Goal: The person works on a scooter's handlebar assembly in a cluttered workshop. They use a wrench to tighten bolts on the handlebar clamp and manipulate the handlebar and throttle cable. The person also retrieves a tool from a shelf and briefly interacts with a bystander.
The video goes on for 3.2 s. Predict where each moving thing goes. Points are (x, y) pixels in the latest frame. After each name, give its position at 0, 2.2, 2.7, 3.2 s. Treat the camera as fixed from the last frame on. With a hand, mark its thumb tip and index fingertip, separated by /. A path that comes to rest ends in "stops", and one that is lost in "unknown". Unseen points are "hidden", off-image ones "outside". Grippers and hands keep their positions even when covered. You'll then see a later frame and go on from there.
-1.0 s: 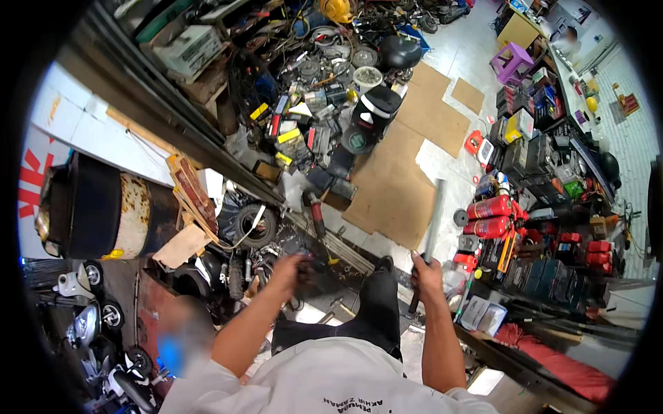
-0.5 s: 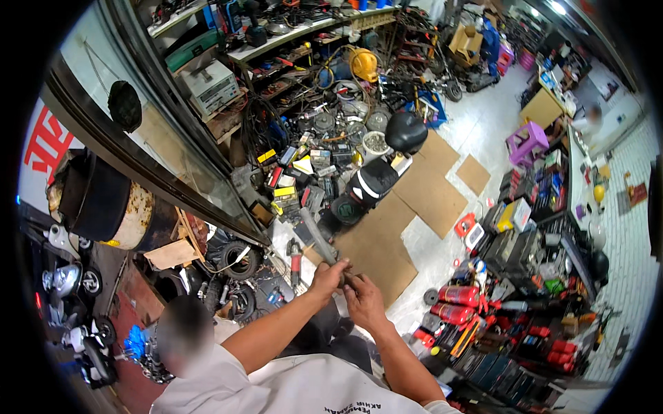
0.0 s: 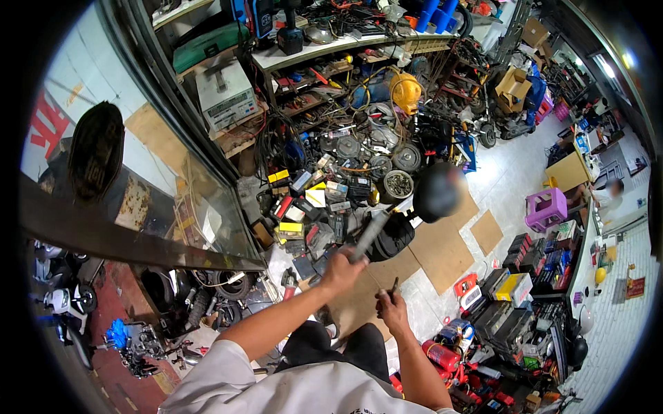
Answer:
gray metal pipe: (365, 242) hidden hidden (185, 58)
right hand: (382, 292)/(377, 300) (294, 128)/(296, 124) (289, 131)/(288, 127) (292, 133)/(291, 129)

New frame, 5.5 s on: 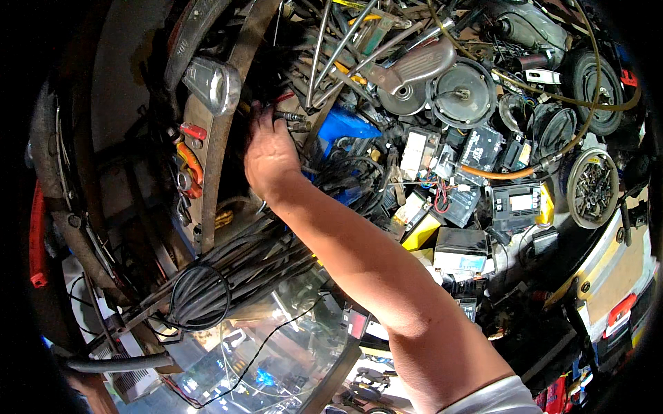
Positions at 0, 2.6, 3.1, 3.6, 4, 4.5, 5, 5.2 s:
gray metal pipe: hidden hidden hidden (130, 362) (130, 371) (136, 371) (151, 320) hidden
right hand: (256, 156)/(258, 130) (329, 64)/(323, 67) (346, 32)/(335, 28) (269, 118)/(270, 120) (265, 97)/(263, 96) (271, 99)/(265, 95) (358, 322)/(345, 302) outside

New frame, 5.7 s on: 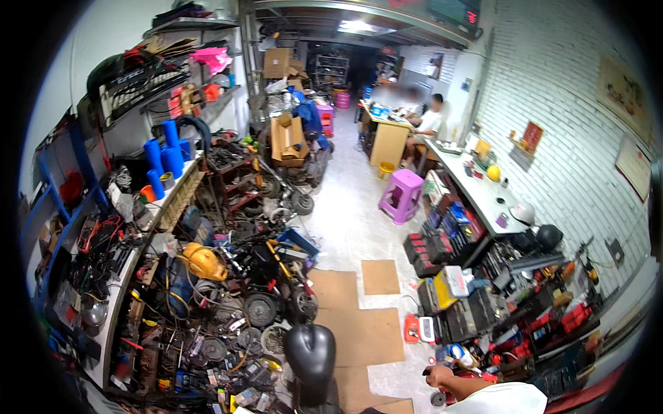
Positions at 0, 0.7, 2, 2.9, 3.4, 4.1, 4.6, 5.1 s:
black L-shaped hex key: (428, 372) hidden hidden hidden outside hidden hidden hidden
left hand: (162, 413)/(153, 406) outside outside outside outside outside unknown
right hand: (425, 379)/(421, 375) (459, 411)/(459, 409) (446, 398)/(444, 396) (384, 368)/(389, 370) outside unknown

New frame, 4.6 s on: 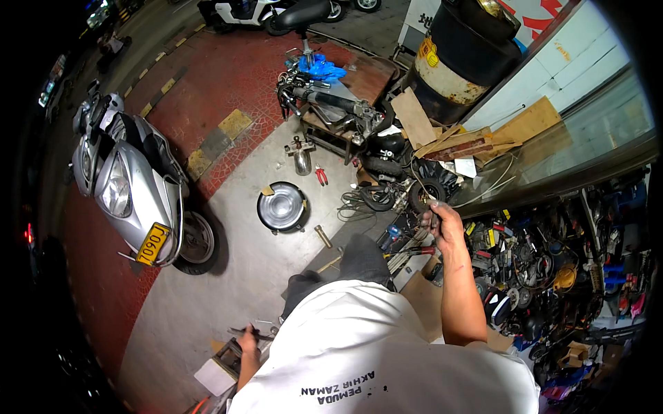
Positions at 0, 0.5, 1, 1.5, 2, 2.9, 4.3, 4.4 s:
gray metal pipe: (252, 334) (211, 267) (210, 158) (271, 103) (314, 96) (311, 122) (330, 127) (330, 127)
black L-shaped hex key: (426, 197) (389, 113) (375, 99) (369, 94) (362, 94) (372, 90) (364, 97) (364, 98)
left hand: (248, 324)/(252, 326) (199, 254)/(203, 258) (201, 146)/(207, 151) (270, 93)/(270, 100) (323, 95)/(323, 105) (320, 117)/(320, 123) (339, 121)/(337, 126) (339, 122)/(337, 127)
right hand: (434, 204)/(427, 201) (388, 119)/(390, 105) (382, 101)/(374, 97) (370, 97)/(366, 95) (359, 90)/(365, 95) (366, 83)/(377, 79) (359, 91)/(366, 90) (358, 91)/(367, 92)

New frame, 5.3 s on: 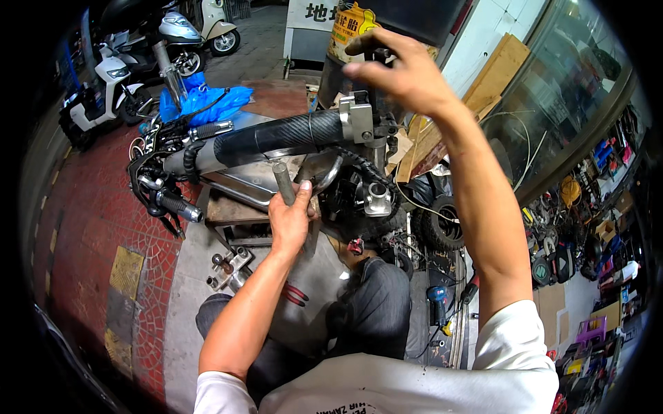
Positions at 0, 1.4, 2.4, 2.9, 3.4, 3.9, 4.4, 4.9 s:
right hand: (353, 68)/(359, 53) (365, 55)/(363, 36) (382, 30)/(371, 34) (349, 63)/(340, 39) (353, 51)/(342, 42) (396, 26)/(397, 30) (357, 54)/(351, 36) (346, 53)/(351, 47)

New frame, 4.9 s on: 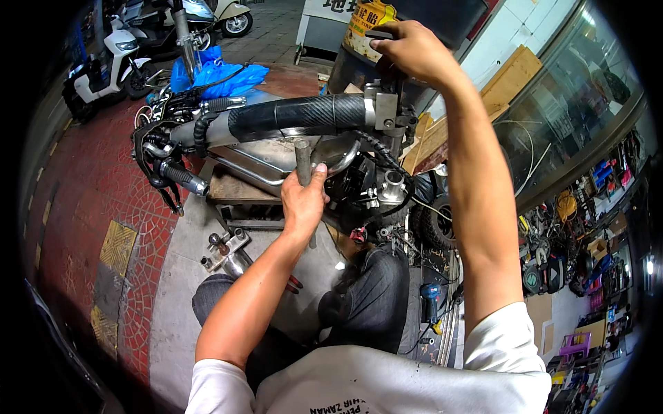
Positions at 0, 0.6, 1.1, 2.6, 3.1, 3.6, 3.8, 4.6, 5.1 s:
black L-shaped hex key: (399, 68) (405, 66) (389, 49) (397, 41) (413, 67) (427, 72) (413, 77) (405, 70) (410, 66)
right hand: (371, 42)/(374, 37) (421, 20)/(413, 26) (382, 41)/(374, 23) (387, 26)/(379, 16) (386, 24)/(377, 21) (436, 20)/(433, 22) (423, 24)/(397, 14) (379, 28)/(372, 32) (423, 22)/(409, 27)

